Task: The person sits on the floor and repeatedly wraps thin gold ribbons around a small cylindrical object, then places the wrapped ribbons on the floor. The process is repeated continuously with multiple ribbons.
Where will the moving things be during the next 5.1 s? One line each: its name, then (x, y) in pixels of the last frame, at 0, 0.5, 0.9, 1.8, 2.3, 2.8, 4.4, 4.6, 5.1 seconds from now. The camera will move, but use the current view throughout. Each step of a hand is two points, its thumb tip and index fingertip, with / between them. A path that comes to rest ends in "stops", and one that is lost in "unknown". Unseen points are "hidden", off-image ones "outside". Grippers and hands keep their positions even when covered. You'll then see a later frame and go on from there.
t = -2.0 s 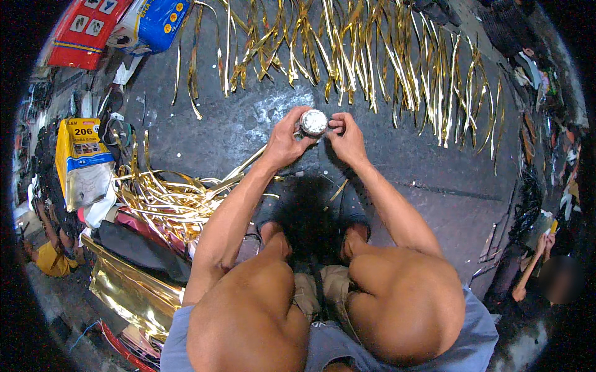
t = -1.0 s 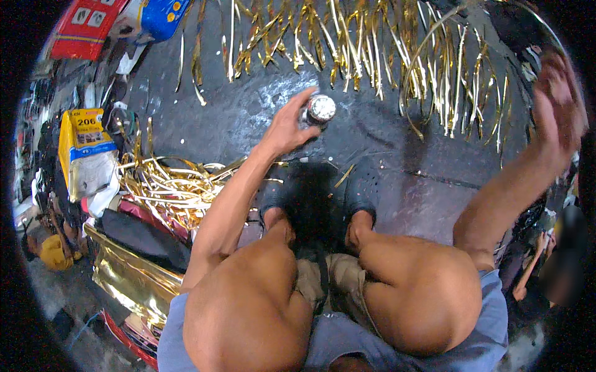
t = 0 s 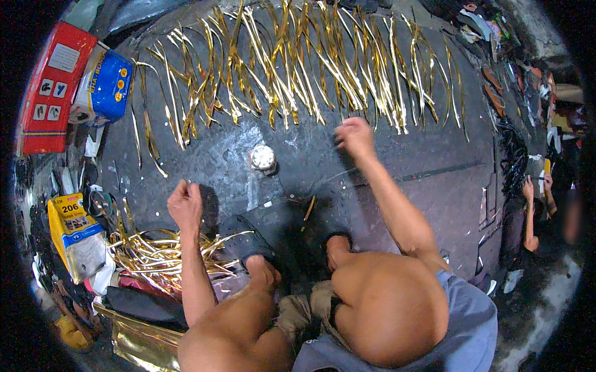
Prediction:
small cylindrical glue bottle: (263, 159) (288, 138) (260, 154) (283, 143) (264, 157) (265, 160) (265, 165) (265, 165) (287, 128)
thin gold ribbon: (194, 223) (241, 185) (234, 207) (218, 204) (219, 198) (221, 199) hidden hidden hidden
thin gold ribbon: hidden hidden hidden hidden hidden hidden hidden (79, 261) (244, 185)
left hand: (192, 185)/(191, 194) (249, 181)/(252, 165) (256, 183)/(259, 173) (259, 163)/(260, 161) (267, 173)/(260, 144) (263, 171)/(259, 151) (164, 236)/(166, 231) (88, 251)/(84, 243) (253, 170)/(254, 155)
right hand: (338, 131)/(341, 122) (281, 146)/(293, 128) (261, 160)/(274, 135) (281, 148)/(295, 125) (278, 171)/(273, 144) (281, 151)/(281, 145) (339, 133)/(337, 131) (290, 171)/(293, 141) (289, 129)/(304, 115)

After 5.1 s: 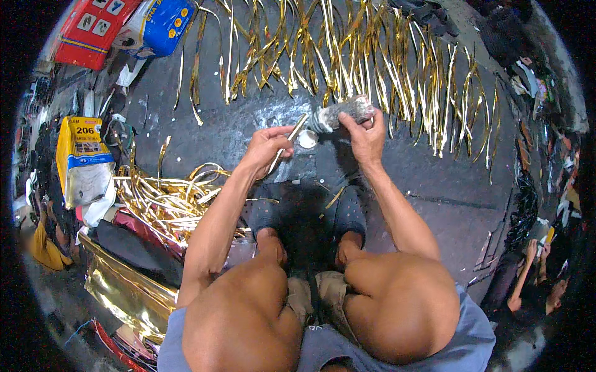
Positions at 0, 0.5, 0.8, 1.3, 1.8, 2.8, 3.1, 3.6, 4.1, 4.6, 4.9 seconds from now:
small cylindrical glue bottle: (344, 113) (358, 127) (329, 124) (311, 131) (315, 133) (309, 136) (309, 136) (311, 136) (348, 114) (353, 121) (316, 125)
thin gold ribbon: (277, 156) (269, 167) (249, 165) (243, 169) (261, 149) (267, 51) (270, 28) hidden hidden hidden hidden
thin gold ribbon: hidden hidden hidden hidden hidden (166, 150) (162, 157) (163, 135) (271, 156) (268, 157) (256, 168)
left hand: (290, 144)/(295, 130) (292, 147)/(297, 138) (290, 140)/(290, 139) (312, 149)/(309, 120) (311, 145)/(310, 123) (167, 154)/(160, 148) (163, 159)/(157, 159) (170, 140)/(164, 148) (290, 145)/(290, 136) (292, 150)/(293, 141) (294, 141)/(291, 131)
right hand: (341, 115)/(356, 107) (350, 129)/(371, 116) (323, 134)/(342, 109) (320, 143)/(328, 120) (350, 127)/(356, 119) unknown

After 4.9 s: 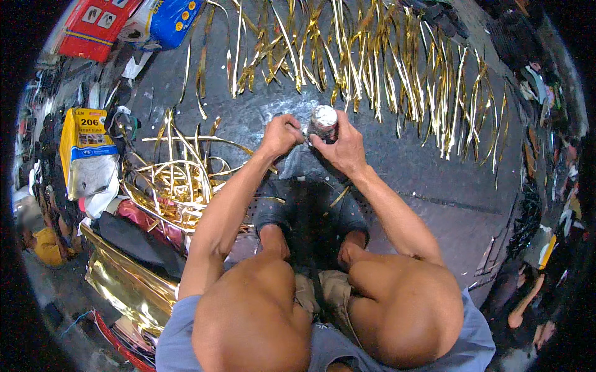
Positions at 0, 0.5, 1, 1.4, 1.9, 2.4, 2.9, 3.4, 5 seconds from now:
small cylindrical glue bottle: (323, 122) (316, 131) (318, 134) (327, 132) (323, 133) (323, 133) (330, 122) (323, 119) (320, 132)
thin gold ribbon: (261, 163) (252, 159) (346, 129) (413, 122) hidden hidden hidden hidden hidden
thin gold ribbon: (210, 139) (210, 139) (210, 139) (210, 139) (181, 149) (98, 201) (236, 142) (267, 161) (318, 135)
left hand: (300, 138)/(298, 127) (321, 147)/(318, 119) (320, 147)/(318, 124) (321, 147)/(323, 122) (220, 150)/(215, 148) (67, 198)/(74, 204) (274, 131)/(272, 119) (286, 156)/(296, 138) (318, 145)/(317, 121)
right hand: (316, 136)/(333, 114) (333, 136)/(336, 122) (414, 124)/(416, 109) (561, 135)/(550, 108) unknown

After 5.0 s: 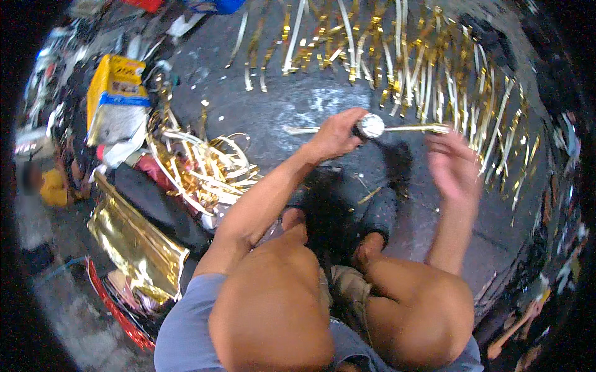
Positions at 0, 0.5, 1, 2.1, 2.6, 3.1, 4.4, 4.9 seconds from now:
small cylindrical glue bottle: (369, 127) (371, 129) (371, 129) (402, 110) (413, 124) (365, 126) (381, 128) (381, 128)
thin gold ribbon: (391, 129) (470, 66) (512, 29) hidden hidden hidden hidden hidden
thin gold ribbon: hidden hidden (207, 116) (329, 134) (322, 129) (285, 148) hidden (511, 78)
left hand: (362, 139)/(367, 116) (336, 123)/(335, 90) (205, 121)/(199, 119) (339, 130)/(343, 117) (340, 129)/(343, 126) (361, 140)/(367, 111) (238, 78)/(213, 73) (133, 137)/(137, 141)

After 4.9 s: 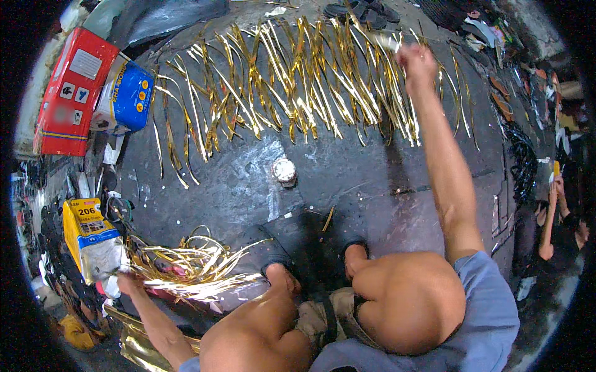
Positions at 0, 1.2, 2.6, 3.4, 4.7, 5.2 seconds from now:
small cylindrical glue bottle: (284, 172) (329, 146) (284, 167) (291, 167) (284, 171) (313, 148)
thin gold ribbon: (126, 270) (259, 175) (250, 199) (248, 195) hidden hidden
thin gold ribbon: hidden (190, 232) (190, 232) (190, 232) (188, 218) (248, 199)
left hand: (121, 267)/(127, 269) (258, 165)/(271, 170) (279, 180)/(274, 164) (294, 179)/(285, 160) (187, 219)/(184, 219) (258, 182)/(258, 178)
right hand: (400, 46)/(405, 46) (327, 144)/(338, 133) (285, 181)/(288, 154) (315, 148)/(318, 144) (327, 152)/(335, 142) (302, 150)/(319, 136)

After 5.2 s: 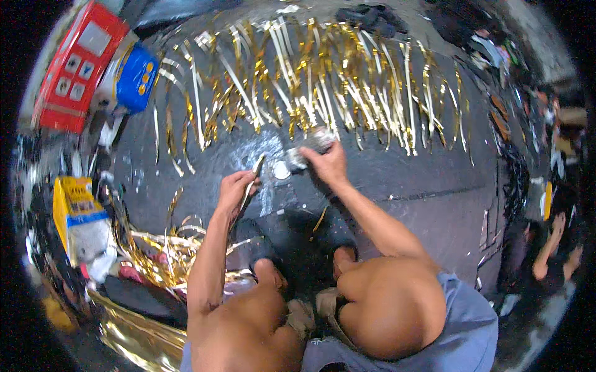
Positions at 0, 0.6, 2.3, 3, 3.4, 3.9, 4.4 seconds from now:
small cylindrical glue bottle: (311, 149) (321, 157) (288, 164) (293, 163) (286, 165) (281, 153) (308, 145)
thin gold ribbon: (248, 191) (257, 199) hidden (304, 81) hidden hidden hidden
thin gold ribbon: hidden (172, 215) (172, 215) (188, 208) (198, 213) (242, 206) (247, 192)
left hand: (254, 177)/(255, 173) (278, 192)/(279, 183) (279, 177)/(275, 153) (181, 197)/(185, 210) (208, 206)/(207, 205) (261, 188)/(264, 177) (273, 176)/(270, 166)
right hand: (302, 150)/(319, 138) (312, 158)/(331, 143) unknown

